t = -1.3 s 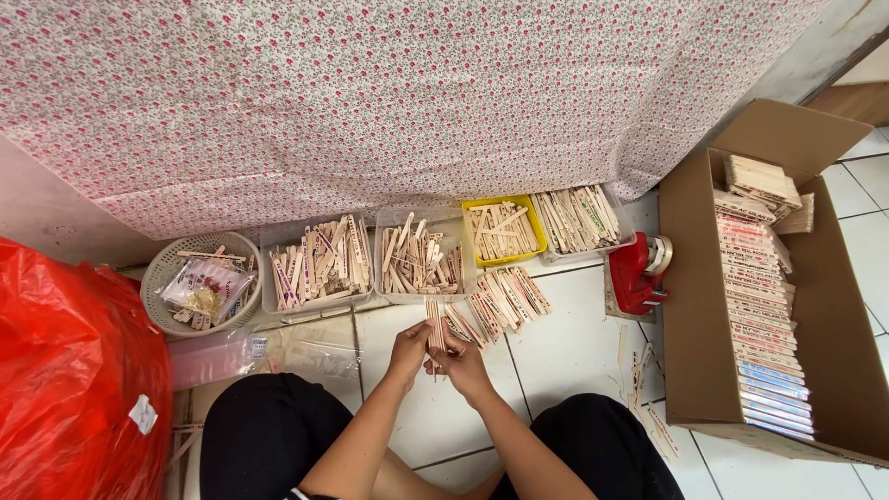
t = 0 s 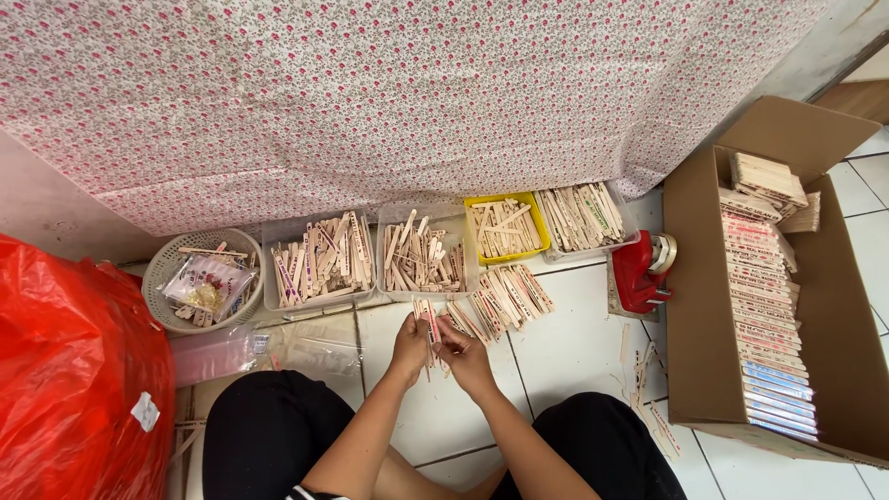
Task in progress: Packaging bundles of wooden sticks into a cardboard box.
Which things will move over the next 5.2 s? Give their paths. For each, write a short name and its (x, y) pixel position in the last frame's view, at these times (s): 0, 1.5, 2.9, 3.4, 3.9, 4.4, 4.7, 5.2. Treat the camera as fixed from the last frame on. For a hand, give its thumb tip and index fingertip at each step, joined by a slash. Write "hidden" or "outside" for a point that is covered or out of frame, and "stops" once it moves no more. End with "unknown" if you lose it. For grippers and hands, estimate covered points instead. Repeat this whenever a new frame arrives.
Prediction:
bundle of wooden sticks: (429, 331) (442, 351) (443, 346) (410, 335) (419, 341) (433, 339) stops
left hand: (420, 315)/(430, 320) (443, 325)/(451, 330) (446, 323)/(456, 338) (414, 313)/(420, 322) (419, 319)/(426, 328) (433, 315)/(438, 318) (431, 319)/(437, 322) (438, 317)/(442, 319)
right hand: (435, 348)/(440, 318) (421, 393)/(452, 300) (424, 387)/(452, 296) (465, 336)/(470, 317) (464, 339)/(466, 326) (451, 336)/(455, 319) (444, 339)/(443, 329) (447, 340)/(449, 326)

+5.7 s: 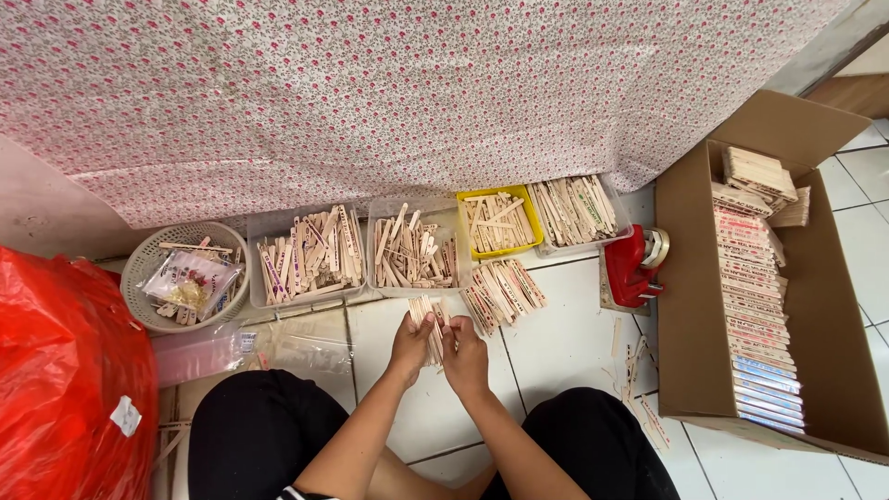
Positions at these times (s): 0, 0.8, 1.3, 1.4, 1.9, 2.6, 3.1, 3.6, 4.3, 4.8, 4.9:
bundle of wooden sticks: (431, 329) (427, 325) (422, 326) (422, 328) (425, 330) (433, 339) (426, 326) (425, 338) (425, 335) (404, 331) (398, 331)
left hand: (433, 312)/(434, 312) (427, 307)/(431, 307) (423, 307)/(425, 303) (424, 308)/(426, 305) (440, 314)/(440, 315) (449, 327)/(452, 324) (435, 318)/(433, 310) (436, 325)/(435, 312) (434, 316)/(439, 321) (410, 304)/(410, 315) (404, 302)/(404, 314)
right hand: (447, 330)/(448, 326) (438, 328)/(438, 320) (429, 337)/(433, 321) (428, 340)/(433, 321) (422, 392)/(445, 299) (421, 384)/(449, 293) (421, 358)/(427, 359) (423, 362)/(424, 362) (416, 361)/(418, 363) (441, 347)/(451, 341) (458, 342)/(469, 332)

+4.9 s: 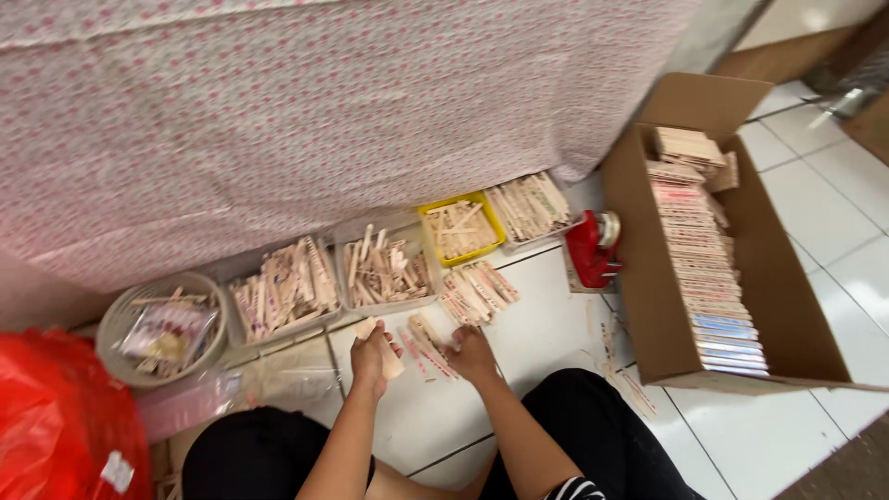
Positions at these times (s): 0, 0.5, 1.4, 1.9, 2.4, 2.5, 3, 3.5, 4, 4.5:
bundle of wooden sticks: (379, 349) (385, 348) (403, 342) (403, 342) (404, 342) (405, 342) (403, 341) (413, 350) (410, 351) (372, 339)
left hand: (380, 320)/(383, 331) (388, 322)/(388, 333) (408, 322)/(402, 325) (407, 317)/(401, 322) (410, 321)/(403, 323) (410, 321)/(404, 321) (410, 319)/(406, 320) (433, 335)/(427, 331) (431, 339)/(427, 335) (388, 325)/(377, 320)
right hand: (440, 350)/(450, 339) (440, 343)/(441, 333) (430, 346)/(424, 326) (423, 349)/(421, 326) (422, 349)/(415, 335) (420, 353)/(414, 338) (416, 354)/(414, 329) (413, 401)/(425, 306) (412, 402)/(417, 305) (438, 348)/(433, 327)

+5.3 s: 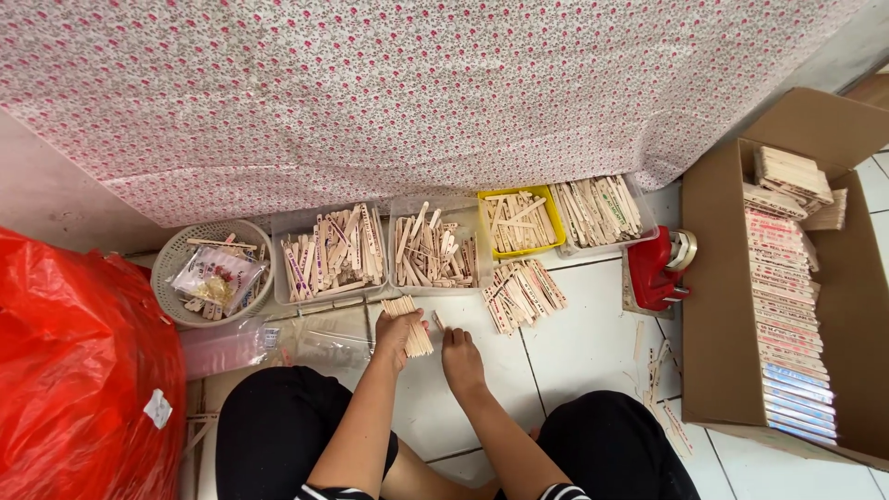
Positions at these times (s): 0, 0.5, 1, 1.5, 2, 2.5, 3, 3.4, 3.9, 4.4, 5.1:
bundle of wooden sticks: (408, 326) (434, 336) (424, 333) (438, 347) (438, 349) (429, 329) (455, 324) (459, 325) (452, 328) (459, 321) (448, 332)
left hand: (423, 312)/(408, 310) (451, 324)/(432, 315) (442, 317)/(421, 312) (459, 333)/(457, 326) (457, 337)/(457, 321) (437, 317)/(422, 307) (440, 322)/(441, 315) (434, 320)/(448, 316) (426, 319)/(431, 310) (422, 307)/(431, 292) (429, 299)/(429, 321)
right hand: (446, 342)/(448, 334) (451, 337)/(448, 325) (437, 351)/(439, 319) (437, 409)/(454, 305) (431, 395)/(456, 301) (452, 334)/(455, 325) (477, 318)/(477, 322) (479, 317)/(480, 321) (471, 325)/(476, 318) (476, 319)/(476, 319) (459, 323)/(463, 320)

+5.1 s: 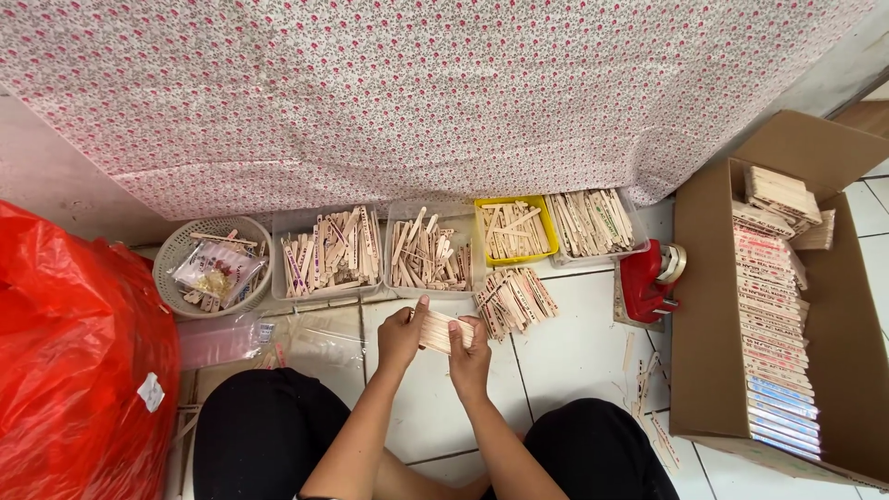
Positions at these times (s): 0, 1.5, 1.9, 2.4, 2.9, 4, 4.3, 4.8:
bundle of wooden sticks: (443, 332) (463, 328) (476, 323) (463, 329) (447, 352) (449, 345) (436, 372) (460, 328)
small clear plastic bag: (328, 342) (371, 328) (418, 343) (429, 349) (421, 355) (413, 350) (410, 373) (430, 304)
left hand: (426, 298)/(425, 321) (367, 341)/(357, 327) (419, 328)/(418, 324) (429, 337)/(432, 324) (438, 349)/(450, 339) (415, 358)/(425, 354) (433, 366)/(443, 367) (431, 326)/(427, 310)
right hand: (454, 322)/(459, 320) (480, 311)/(483, 316) (496, 308)/(495, 312) (483, 312)/(486, 317) (454, 324)/(464, 330) (458, 318)/(465, 329) (439, 342)/(446, 346) (473, 312)/(476, 322)

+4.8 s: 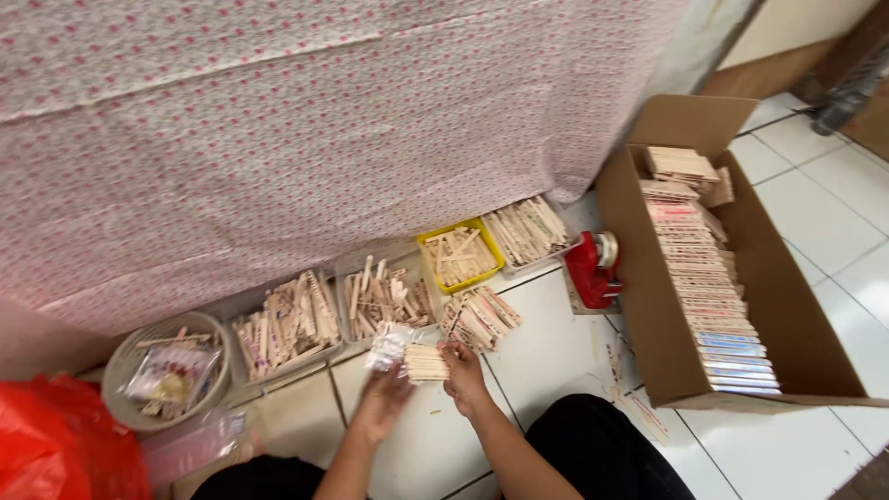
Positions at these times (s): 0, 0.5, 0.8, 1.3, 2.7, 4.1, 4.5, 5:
bundle of wooden sticks: (429, 362) (442, 352) (452, 350) (440, 359) (379, 381) (391, 377) stops
small clear plastic bag: (396, 347) (405, 367) (391, 367) (379, 361) (363, 369) (400, 390) stops
left hand: (401, 369)/(395, 354) (400, 354)/(408, 369) (391, 351)/(406, 355) (416, 360)/(408, 343) (370, 350)/(358, 344) (406, 362)/(404, 363) stops
right hand: (438, 344)/(443, 353) (457, 334)/(457, 335) (470, 336)/(477, 341) (460, 347)/(465, 351) (391, 413)/(394, 365) (479, 324)/(482, 316) (473, 320)/(480, 314) (483, 310)/(488, 312)

